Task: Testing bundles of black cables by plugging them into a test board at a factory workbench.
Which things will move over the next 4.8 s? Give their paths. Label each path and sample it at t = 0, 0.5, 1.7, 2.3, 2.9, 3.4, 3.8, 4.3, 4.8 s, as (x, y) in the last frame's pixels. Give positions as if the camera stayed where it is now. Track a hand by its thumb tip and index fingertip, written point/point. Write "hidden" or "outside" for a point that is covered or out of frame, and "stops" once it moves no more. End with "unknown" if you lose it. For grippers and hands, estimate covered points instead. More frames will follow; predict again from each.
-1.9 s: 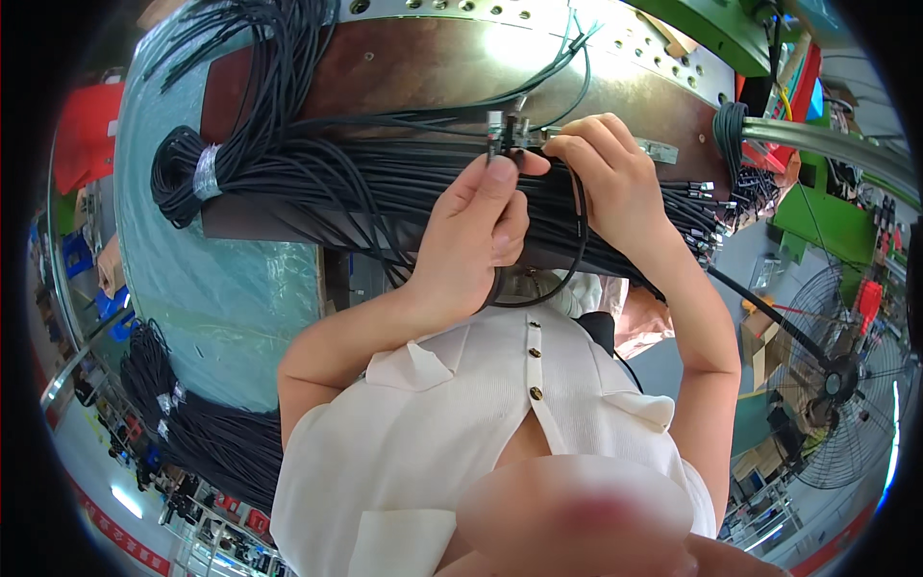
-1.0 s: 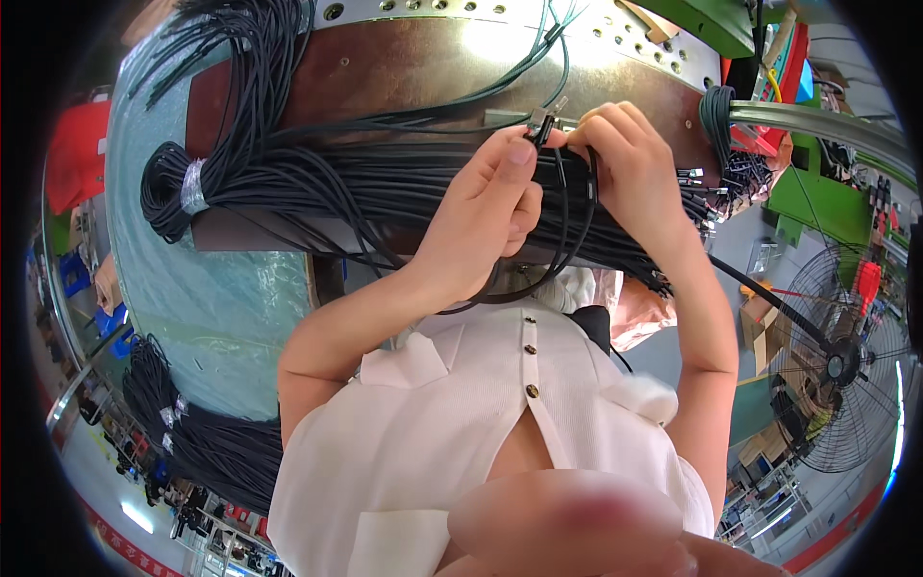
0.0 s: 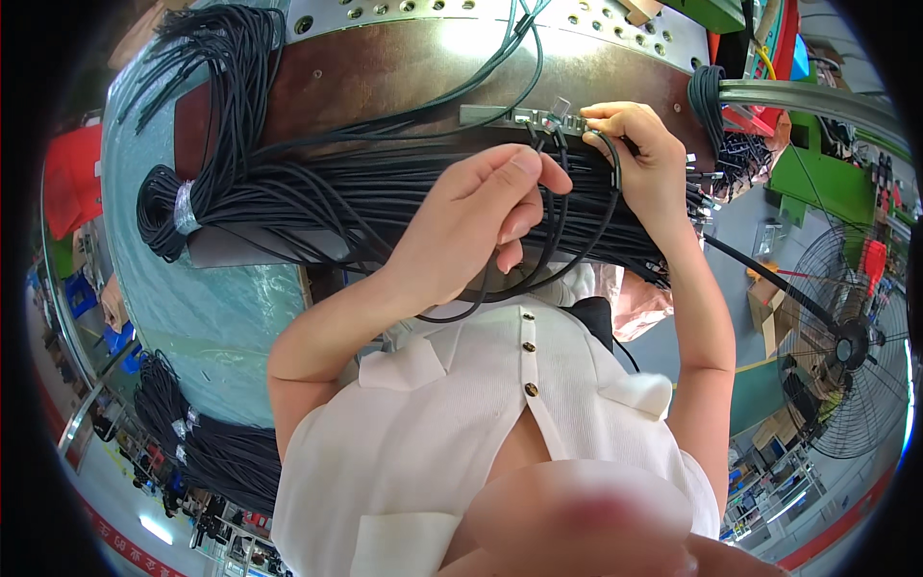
slotted metal fixture bar: (551, 123) (557, 123) (565, 129) (565, 129) outside hidden hidden hidden hidden
slotted metal fixture bar: hidden hidden hidden outside (533, 33) stops
small bunch of black cables: (505, 55) (505, 55) (535, 17) (188, 108) hidden hidden hidden hidden hidden
small bunch of black cables: (551, 195) (586, 223) (570, 205) (570, 205) (547, 115) (502, 12) (529, 23) (523, 16) (525, 26)
black branched plastic sprue: hidden hidden hidden (533, 15) (540, 56) stops
left hand: (533, 146)/(560, 186) (581, 233)/(579, 198) outside (125, 88)/(169, 68) (572, 93)/(590, 143) outside outside outside (342, 196)/(386, 182)
right hand: (594, 137)/(596, 127) (646, 150)/(648, 141) outside (575, 33)/(581, 2) (560, 14)/outside outside outside outside (744, 150)/(753, 124)

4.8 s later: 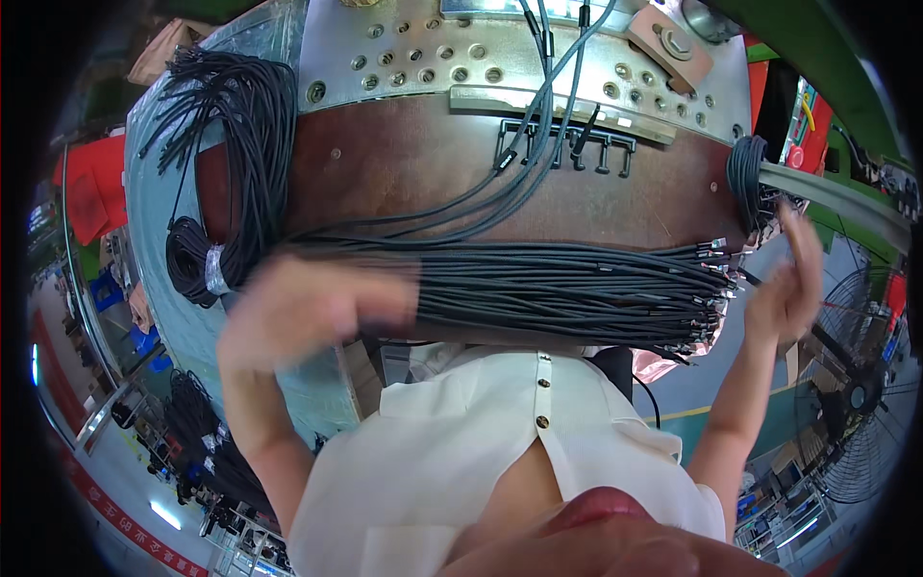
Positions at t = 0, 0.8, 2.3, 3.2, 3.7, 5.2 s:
large tied bundle of black cables: (425, 284) (425, 284) (369, 260) (408, 244) (365, 264) (365, 264)
slotted metal fixture bar: (564, 110) (564, 110) (564, 110) (564, 110) (539, 93) (585, 220)
small bunch of black cables: hidden hidden hidden hidden (687, 321) (480, 252)
black branched plastic sprue: (568, 143) (568, 143) (568, 143) (801, 339) hidden hidden
left hand: (363, 317)/(406, 283) (398, 278)/(389, 258) (291, 298)/(236, 266) (355, 281)/(351, 249) (703, 333)/(685, 342) (484, 291)/(530, 290)
right hand: (777, 234)/(790, 206) (655, 294)/(665, 276) (673, 267)/(697, 206) (813, 326)/(821, 307) (581, 87)/(576, 55) (579, 217)/(582, 208)

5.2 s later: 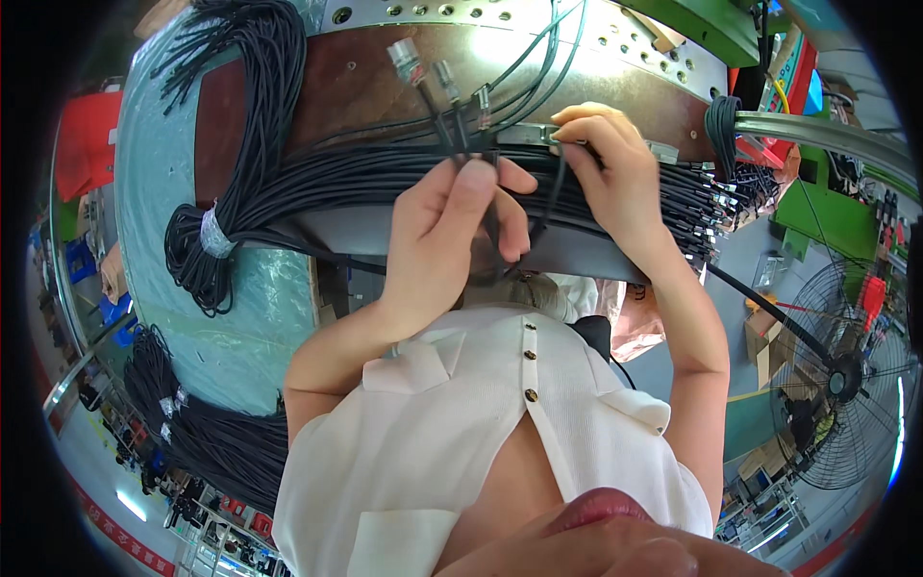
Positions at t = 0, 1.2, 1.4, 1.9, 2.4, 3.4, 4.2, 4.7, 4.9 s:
slotted metal fixture bar: (580, 138) (583, 139) (585, 138) (582, 138) (588, 142) (590, 144) (590, 144) outside hidden
small bunch of black cables: (541, 69) (541, 69) (541, 69) (541, 69) (541, 69) (565, 41) hidden hidden hidden
small bunch of black cables: (479, 166) (545, 181) (562, 180) (581, 201) (592, 198) (598, 211) (598, 211) (557, 80) (519, 25)
left hand: (491, 168)/(530, 185) (531, 166)/(572, 167) (547, 165)/(584, 194) (565, 211)/(578, 230) (596, 204)/(594, 252) outside (141, 86)/(192, 91) (594, 29)/(610, 73) outside
right hand: (573, 142)/(577, 131) (591, 148)/(589, 134) (603, 145)/(608, 126) (630, 152)/(630, 142) (626, 150)/(628, 132) outside (598, 61)/(605, 29) outside outside

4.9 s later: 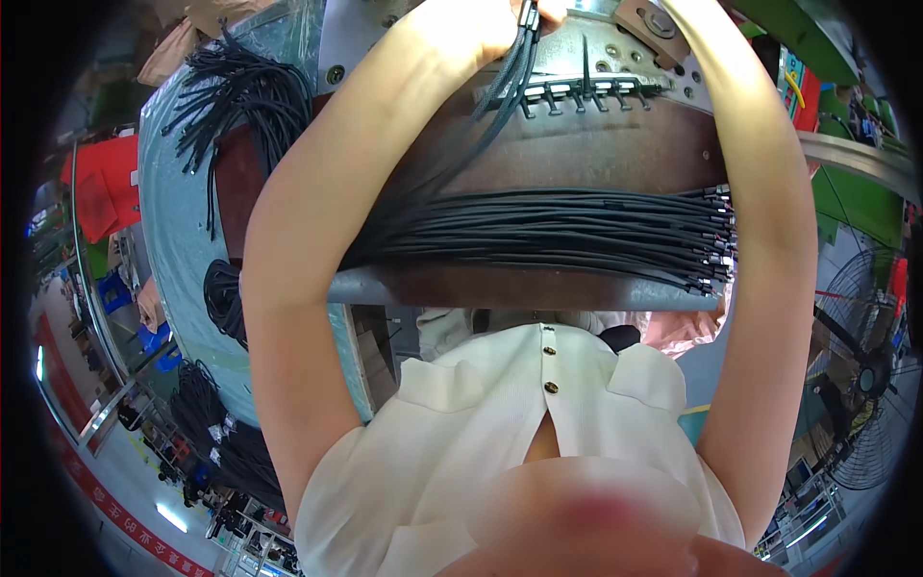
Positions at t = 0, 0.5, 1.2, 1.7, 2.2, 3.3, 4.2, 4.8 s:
large tied bundle of black cables: (397, 234) (397, 234) (397, 234) (397, 234) (397, 234) (368, 229) (396, 230) (391, 231)
slotted metal fixture bar: (574, 85) (574, 85) (574, 85) (574, 85) (574, 85) (574, 85) (552, 73) (624, 173)
small bunch of black cables: (519, 58) (544, 67) (550, 63) (503, 112) stops
black branched plastic sprue: (584, 95) (584, 95) (584, 95) (584, 95) (584, 95) (590, 120) hidden hidden
left hand: outside outside outside (403, 292)/(401, 282) (393, 261)/(396, 249) (539, 281)/(517, 178) (553, 264)/(537, 240) (656, 301)/(656, 318)
right hand: outside outside outside (669, 297)/(685, 281) (661, 272)/(672, 258) (622, 126)/(621, 88) (573, 78)/(564, 47) (714, 167)/(664, 148)

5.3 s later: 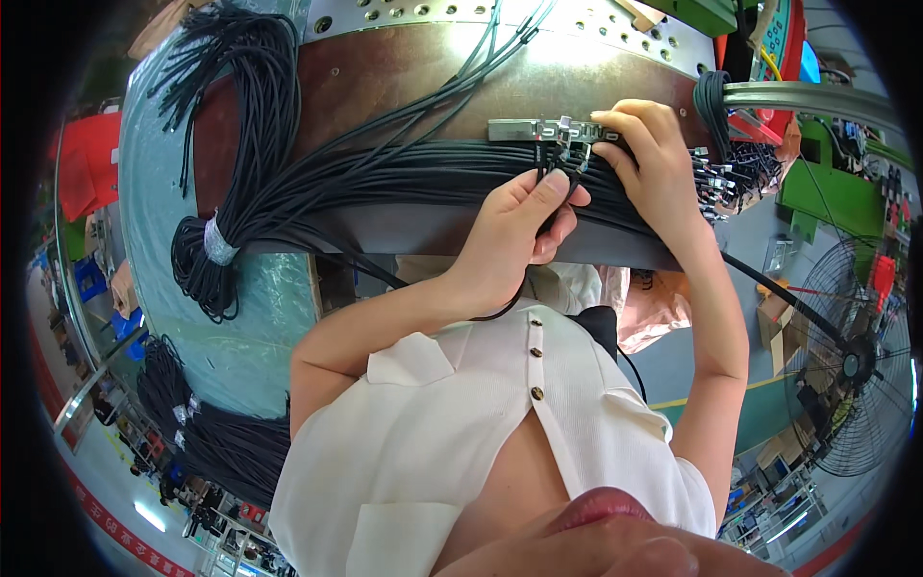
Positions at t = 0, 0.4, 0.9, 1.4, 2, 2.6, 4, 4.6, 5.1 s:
slotted metal fixture bar: (577, 133) (576, 131) (564, 128) (570, 122) (575, 119) (580, 122) (576, 116) stops
slotted metal fixture bar: hidden hidden hidden hidden hidden hidden hidden outside (556, 38)
small bunch of black cables: (483, 65) (483, 65) (483, 65) (483, 65) (483, 65) (483, 65) (533, 23) (555, 72) (231, 111)
small bunch of black cables: (555, 180) (503, 169) (544, 194) (545, 179) (552, 182) (577, 185) (595, 178) (595, 178) (582, 197)
left hand: (560, 173)/(581, 202) (503, 156)/(544, 185) (540, 177)/(577, 215) (558, 175)/(581, 217) (562, 166)/(587, 208) (567, 154)/(590, 158) outside (554, 40)/(555, 79) (215, 79)/(252, 95)
right hand: (599, 146)/(602, 121) (581, 138)/(566, 123) (586, 153)/(578, 130) (591, 147)/(578, 132) (582, 123)/(584, 117) (627, 143)/(619, 128) (639, 9)/outside outside (594, 119)/(594, 82)

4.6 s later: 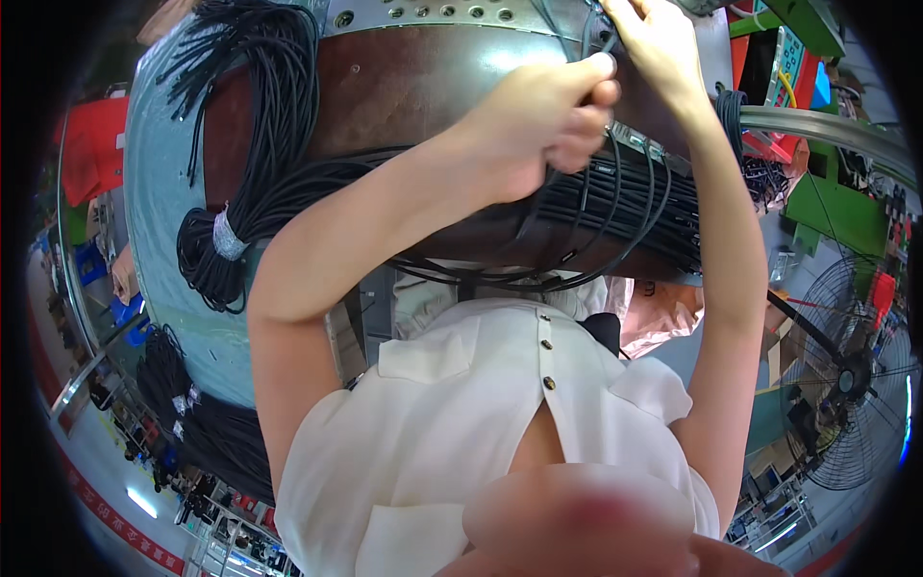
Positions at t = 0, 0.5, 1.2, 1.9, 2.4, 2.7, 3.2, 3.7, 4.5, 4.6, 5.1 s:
large tied bundle of black cables: (332, 180) (332, 180) (332, 180) (332, 180) (332, 180) (332, 180) (332, 180) (332, 180) (429, 169) (433, 155) (503, 154)
slotted metal fixture bar: (623, 136) (603, 124) hidden hidden hidden hidden hidden hidden hidden hidden hidden
slotted metal fixture bar: (613, 12) (586, 53) stops
small bunch of black cables: (584, 87) (249, 100) hidden hidden hidden hidden hidden hidden hidden hidden hidden
small bunch of black cables: (623, 202) (603, 212) (528, 13) (559, 44) (556, 40) stops
black branched plastic sprue: hidden (582, 72) (582, 72) (582, 72) (582, 72) (582, 72) (582, 72) (582, 72) (582, 72) (582, 72) (804, 267)
left hand: (589, 57)/(589, 97) (235, 67)/(271, 86) outside outside outside (402, 300)/(419, 277) (388, 244)/(382, 233) (393, 228)/(383, 212) (400, 186)/(408, 129) (395, 164)/(402, 126) (490, 196)/(471, 176)
right hand: outside (616, 134)/(618, 98) outside outside outside (772, 258)/(781, 242) (644, 267)/(654, 250) (649, 263)/(661, 247) (658, 122)/(669, 110) (629, 82)/(653, 59) (809, 260)/(814, 233)

